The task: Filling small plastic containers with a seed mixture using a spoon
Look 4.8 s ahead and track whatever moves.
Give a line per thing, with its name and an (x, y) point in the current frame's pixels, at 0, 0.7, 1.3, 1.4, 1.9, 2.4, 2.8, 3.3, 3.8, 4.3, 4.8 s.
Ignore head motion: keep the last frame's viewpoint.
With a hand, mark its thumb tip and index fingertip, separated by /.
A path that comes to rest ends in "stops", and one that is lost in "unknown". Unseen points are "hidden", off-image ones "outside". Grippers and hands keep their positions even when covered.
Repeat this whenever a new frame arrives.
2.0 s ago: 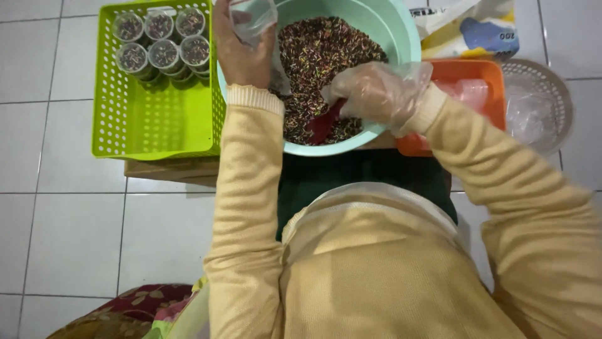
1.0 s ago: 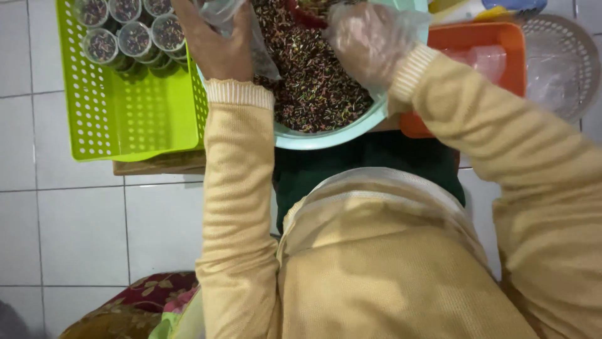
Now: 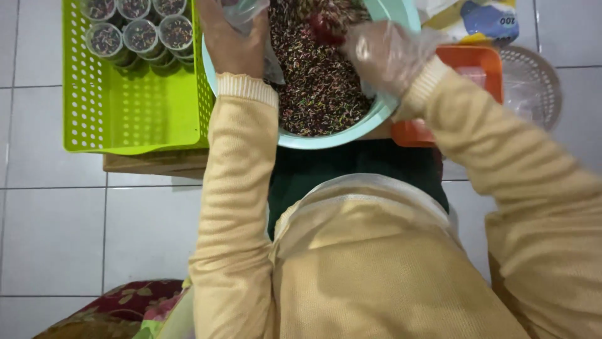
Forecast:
red plastic spoon: (326, 30) (328, 91) (345, 19) (350, 24) outside outside outside outside outside outside (335, 3)
small clear plastic cup: (244, 10) (264, 10) (279, 18) (283, 19) (294, 6) (297, 14) (296, 20) (294, 21) stops
left hand: (257, 10)/outside (277, 19)/outside (290, 41)/outside (295, 41)/outside (300, 33)/outside (301, 38)/outside (299, 41)/outside (303, 38)/(278, 0) (296, 43)/(276, 2) stops
right hand: (362, 41)/(348, 48) (385, 72)/(356, 51) outside (381, 8)/outside outside (361, 2)/outside (385, 18)/(363, 0) (373, 22)/(361, 5) (401, 30)/(373, 3) (374, 31)/(368, 21) (397, 30)/(366, 4)

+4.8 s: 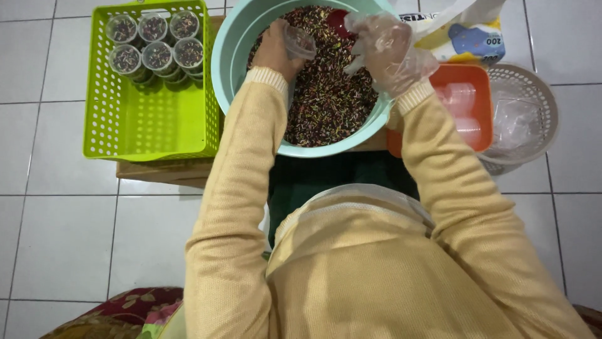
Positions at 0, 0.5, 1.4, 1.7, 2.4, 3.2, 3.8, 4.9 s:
red plastic spoon: (339, 23) (324, 16) (329, 14) (331, 15) (333, 19) (326, 18) (333, 17) (328, 10)
left hand: (304, 60)/(285, 24) (302, 61)/(285, 24) (304, 60)/(286, 26) (303, 60)/(287, 27) (305, 61)/(287, 28) (304, 62)/(286, 27) (305, 62)/(288, 27) (312, 57)/(298, 28)
right hand: (397, 46)/(368, 23) (387, 32)/(351, 24) (388, 20)/(357, 22) (370, 39)/(353, 22) (391, 29)/(369, 24) (406, 56)/(364, 23) (423, 67)/(370, 20) (383, 33)/(370, 28)

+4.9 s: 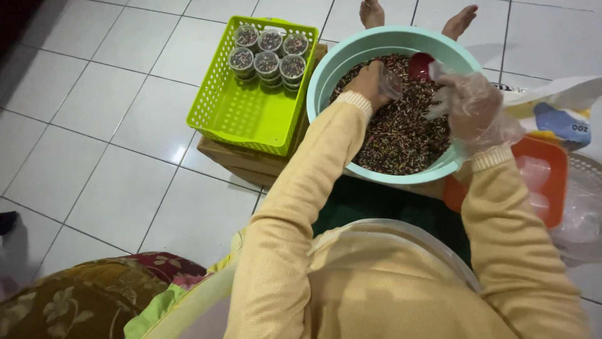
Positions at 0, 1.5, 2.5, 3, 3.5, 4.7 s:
red plastic spoon: (421, 66) (426, 67) (423, 70) (433, 80) (427, 75) (429, 73)
right hand: (467, 97)/(456, 90) (488, 112)/(463, 88) (478, 102)/(456, 88) (509, 114)/(445, 88) (463, 102)/(446, 82) (481, 125)/(469, 89)

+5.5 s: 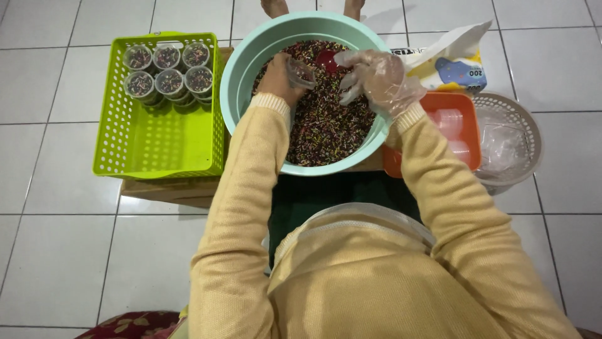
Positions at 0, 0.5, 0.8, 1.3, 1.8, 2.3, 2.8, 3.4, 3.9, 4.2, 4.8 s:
red plastic spoon: (328, 61) (330, 48) (328, 62) (326, 51) (321, 52) (325, 62) (316, 49) (324, 54) (325, 53) (325, 57) (329, 59)
right hand: (395, 60)/(346, 61) (365, 68)/(351, 55) (406, 100)/(354, 60) (359, 62)/(349, 59) (354, 70)/(350, 62) (372, 75)/(345, 64) (363, 64)/(354, 60) (384, 77)/(355, 49) (343, 57)/(337, 57) (395, 71)/(360, 51) (380, 81)/(347, 60)

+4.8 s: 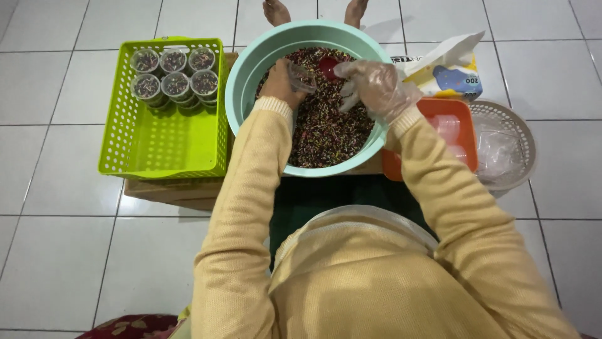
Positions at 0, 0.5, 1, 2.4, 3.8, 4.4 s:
right hand: (379, 89)/(347, 69) (353, 73)/(345, 71) (397, 95)/(357, 66) (400, 107)/(351, 74) (386, 92)/(364, 69) (372, 80)/(357, 65)

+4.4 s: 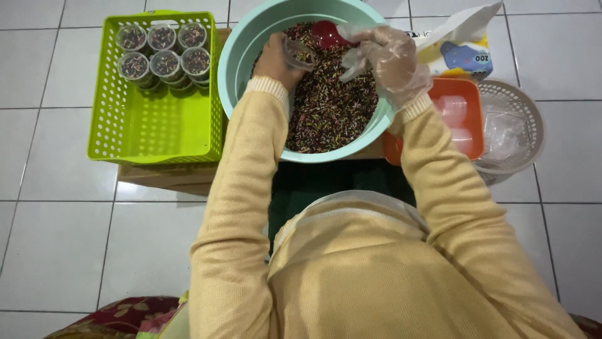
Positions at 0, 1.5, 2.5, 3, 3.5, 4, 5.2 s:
red plastic spoon: (326, 34) (330, 40) (332, 40) (330, 33) (336, 40) (333, 31) (331, 45)
small clear plastic cup: (299, 55) (298, 54) (300, 54) (299, 53) (285, 40) (289, 45) (289, 45)
left hand: (307, 70)/(288, 42) (305, 71)/(285, 39) (305, 71)/(288, 43) (305, 71)/(285, 40) (293, 51)/(278, 26) (299, 64)/(281, 28) (295, 67)/(274, 30)
right hand: (378, 51)/(363, 34) (363, 37)/(351, 43) (374, 42)/(360, 41) (364, 43)/(350, 38) (381, 41)/(361, 33) (379, 34)/(364, 30) (350, 31)/(348, 32)

